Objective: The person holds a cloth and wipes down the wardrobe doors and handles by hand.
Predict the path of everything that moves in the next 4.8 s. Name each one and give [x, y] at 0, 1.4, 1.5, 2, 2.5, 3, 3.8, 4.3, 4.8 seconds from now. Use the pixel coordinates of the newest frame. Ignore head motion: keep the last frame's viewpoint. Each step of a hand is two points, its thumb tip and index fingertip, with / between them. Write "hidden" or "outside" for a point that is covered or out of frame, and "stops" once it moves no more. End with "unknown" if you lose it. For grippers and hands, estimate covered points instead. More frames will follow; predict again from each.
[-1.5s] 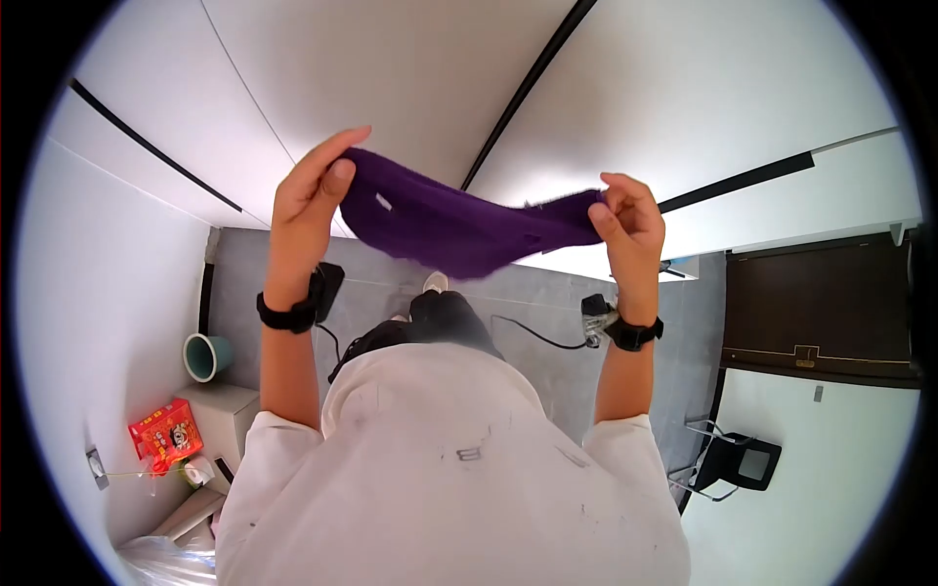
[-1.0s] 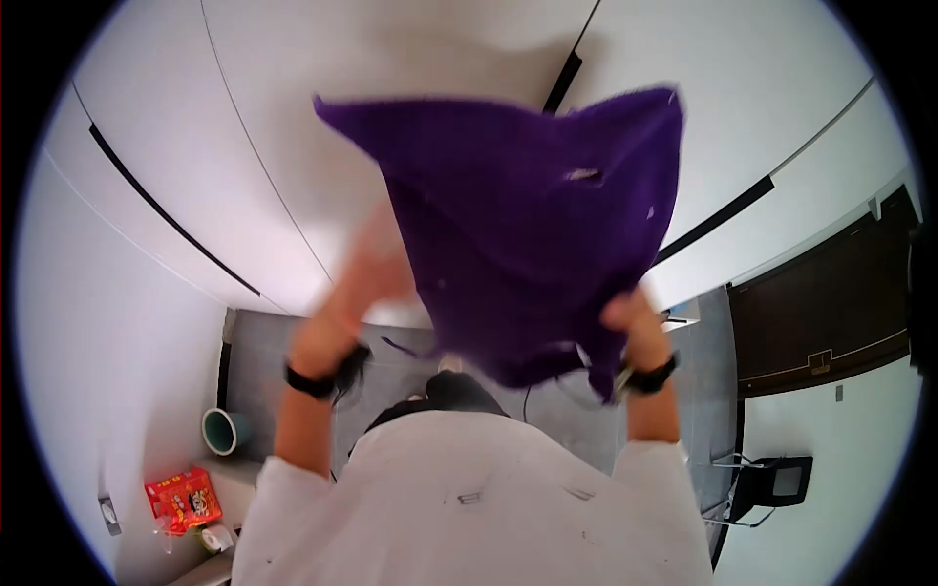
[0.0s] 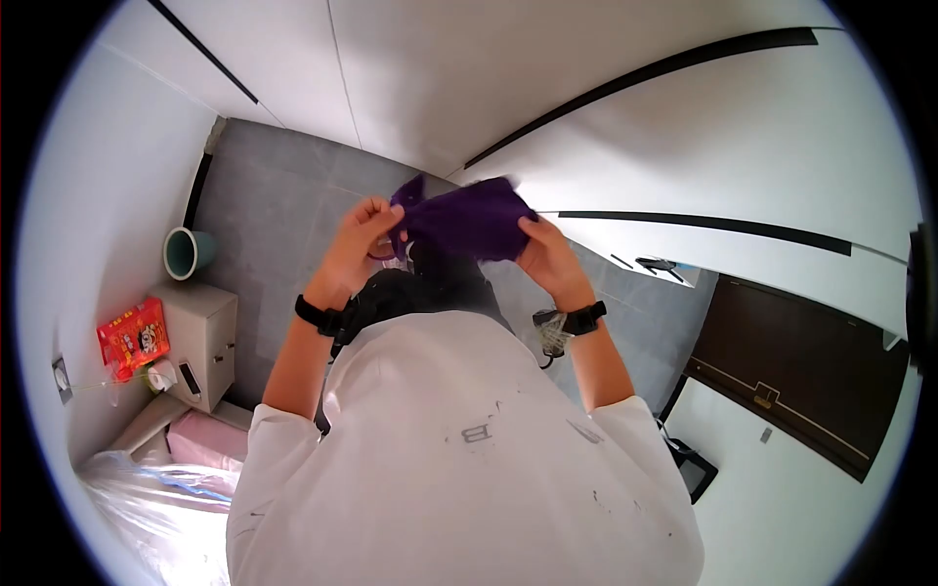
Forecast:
purple cloth: [463, 220] [492, 192] [489, 196] [526, 203] [548, 208] [596, 186] [665, 181] [703, 155] [810, 128]
left hand: [396, 211]/[387, 220] [390, 184]/[382, 172] [391, 184]/[385, 172] [435, 169]/[428, 147] [465, 146]/[445, 111] [493, 148]/[498, 124] [527, 110]/[530, 100] [558, 136]/[556, 132] [683, 66]/[674, 37]
right hand: [530, 215]/[517, 205] [559, 213]/[561, 196] [564, 215]/[570, 198] [598, 210]/[606, 196] [630, 210]/[642, 201] [657, 230]/[666, 210] [734, 193]/[730, 185] [799, 152]/[792, 142] unknown

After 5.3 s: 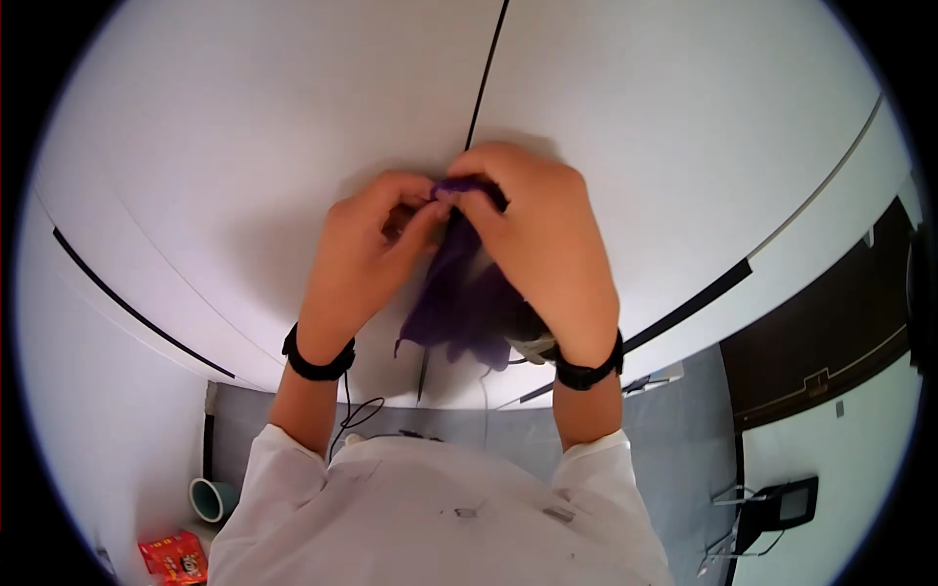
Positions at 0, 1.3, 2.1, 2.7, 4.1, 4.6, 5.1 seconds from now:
purple cloth: [457, 293] [473, 255] [465, 284] [441, 298] [237, 295] [310, 301] [388, 284]
left hand: [443, 208]/[439, 193] [454, 261]/[443, 258] [450, 264]/[445, 250] [416, 280]/[413, 260] [230, 282]/[236, 278] [308, 288]/[308, 282] [356, 275]/[396, 270]
right hand: [477, 187]/[473, 172] [495, 245]/[486, 198] [468, 271]/[476, 241] [437, 292]/[458, 273] [247, 268]/[255, 263] [330, 262]/[340, 247] [457, 272]/[443, 258]

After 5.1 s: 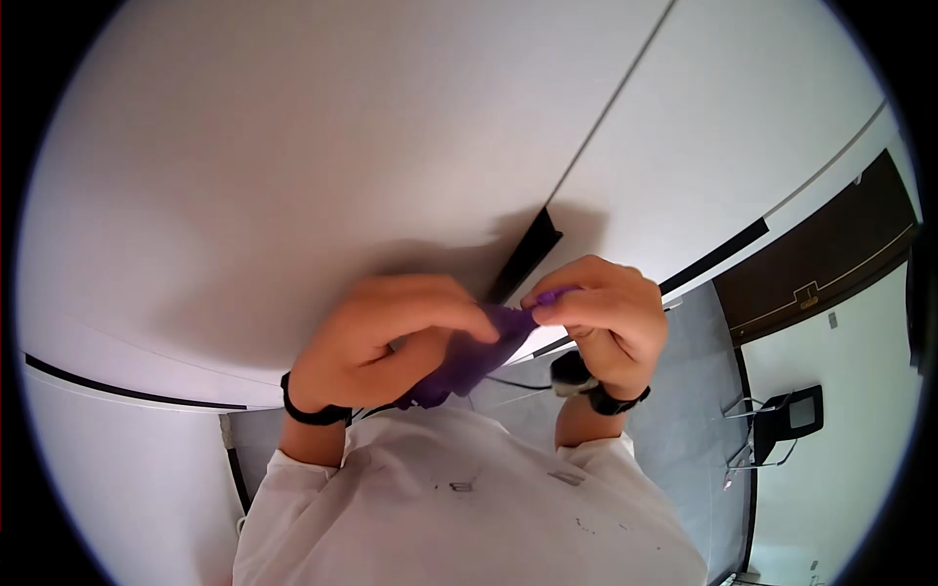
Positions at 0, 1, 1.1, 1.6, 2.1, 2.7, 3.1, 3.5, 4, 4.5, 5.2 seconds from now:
purple cloth: [476, 349] [515, 271] [521, 262] [525, 279] [527, 280] [529, 267] [538, 271] [541, 280] [540, 279] [539, 278] [548, 295]
left hand: [423, 341]/[486, 334] [480, 264]/[494, 222] [488, 255]/[498, 224] [506, 270]/[507, 255] [510, 281]/[505, 271] [525, 263]/[511, 238] [514, 281]/[518, 259] [512, 291]/[517, 277] [516, 287]/[519, 270] [515, 294]/[513, 274] [493, 328]/[518, 272]
right hand: [548, 313]/[544, 310] [563, 239]/[583, 214] [559, 234]/[575, 210] [534, 258]/[541, 237] [556, 251]/[554, 227] [559, 252]/[560, 233] [567, 242]/[572, 223] [554, 256]/[556, 237] [559, 255]/[554, 239] [553, 260]/[551, 236] [577, 244]/[571, 224]

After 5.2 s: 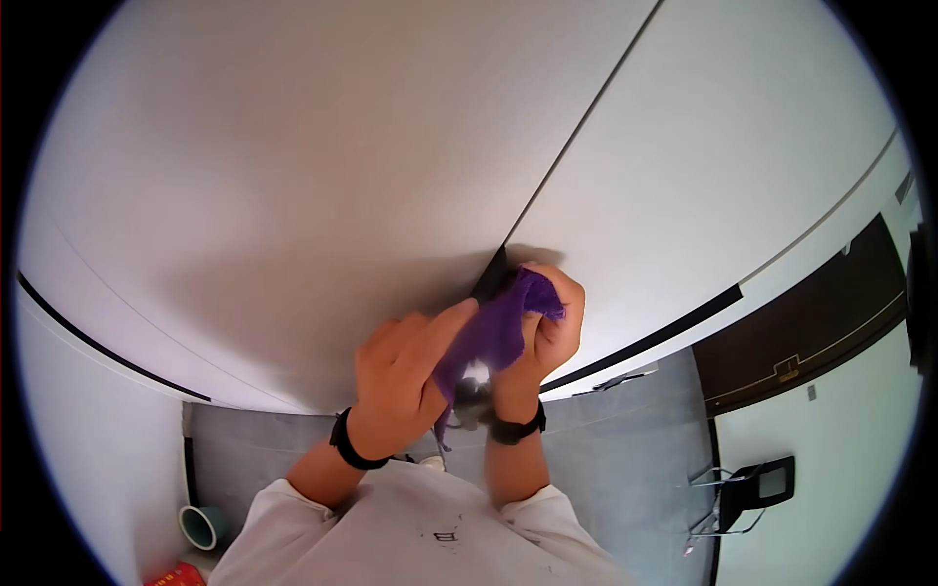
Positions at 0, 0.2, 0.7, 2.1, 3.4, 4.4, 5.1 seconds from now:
purple cloth: [495, 330] [504, 325] [500, 359] [736, 326] [720, 330] [703, 340] [689, 323]
left hand: [441, 353]/[469, 304] [440, 346]/[471, 297] [467, 366]/[493, 363] [741, 312]/[730, 303] [731, 275]/[724, 272] [691, 283]/[680, 279] [674, 310]/[665, 300]
right hand: [528, 286]/[527, 267] [531, 286]/[538, 261] [533, 323]/[529, 283] [760, 303]/[764, 298] [745, 287]/[748, 286] [748, 285]/[749, 276] [717, 307]/[717, 300]

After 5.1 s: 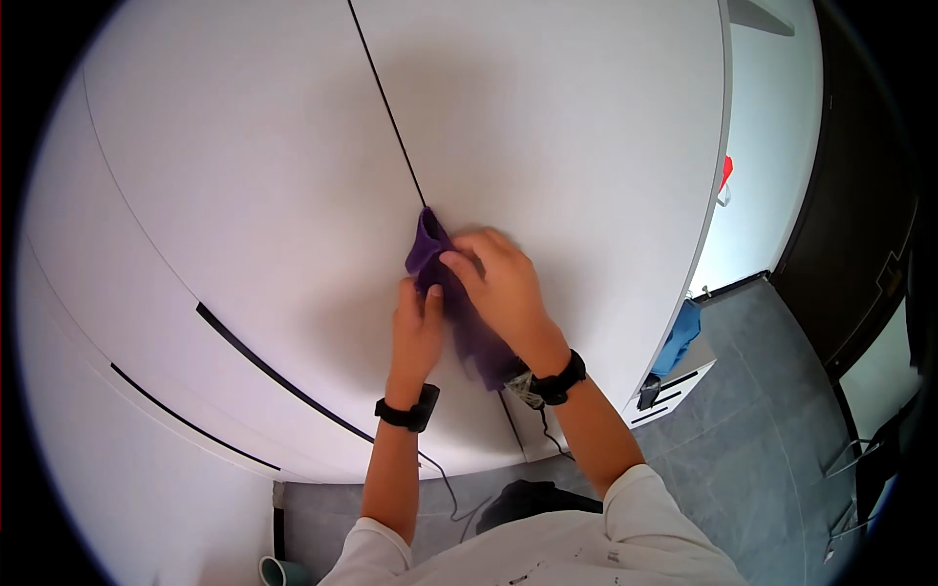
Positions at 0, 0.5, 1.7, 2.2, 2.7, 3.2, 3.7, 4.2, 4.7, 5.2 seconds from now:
purple cloth: [457, 293] [464, 308] [464, 309] [476, 321] [469, 317] [463, 306] [457, 302] [467, 317] [475, 317] [516, 378]
left hand: [433, 288]/[424, 282] [445, 238]/[425, 217] [430, 266]/[437, 271] [439, 275]/[441, 280] [444, 276]/[441, 275] [428, 269]/[426, 270] [424, 246]/[424, 253] [427, 249]/[438, 259] [396, 228]/[419, 250] [458, 309]/[467, 317]
right hand: [452, 253]/[461, 244] [461, 240]/[460, 230] [459, 243]/[461, 240] [459, 249]/[464, 239] [459, 250]/[461, 241] [457, 243]/[460, 237] [459, 251]/[463, 243] [459, 249]/[466, 243] [480, 240]/[487, 234] [535, 334]/[543, 327]

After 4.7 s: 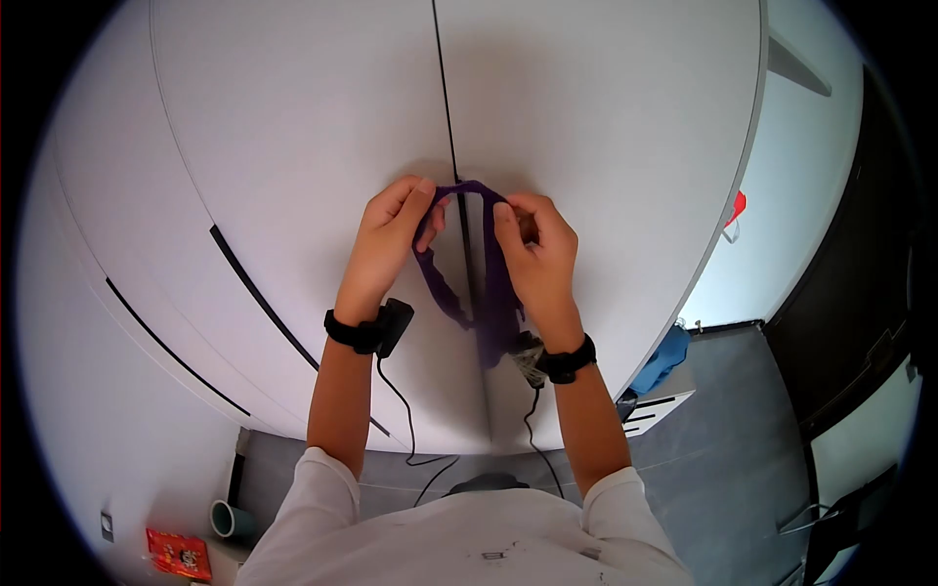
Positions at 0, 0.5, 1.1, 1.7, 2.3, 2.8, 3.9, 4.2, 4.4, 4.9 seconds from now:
purple cloth: [481, 278] [506, 346] [463, 370] [477, 369] [504, 386] [511, 371] [460, 301] [473, 279] [472, 291] [437, 325]
left hand: [427, 182]/[443, 208] [466, 270]/[471, 281] [466, 312]/[473, 311] [459, 321]/[462, 321] [488, 358]/[486, 352] [502, 302]/[497, 306] [428, 267]/[427, 271] [445, 254]/[449, 258] [445, 261]/[455, 261] [437, 261]/[445, 270]
right hand: [499, 211]/[506, 207] [532, 309]/[540, 303] [489, 332]/[488, 315] [487, 344]/[482, 340] [497, 366]/[502, 363] [504, 297]/[508, 312] [475, 272]/[474, 268] [470, 248]/[471, 247] [465, 256]/[474, 259] [461, 258]/[471, 262]

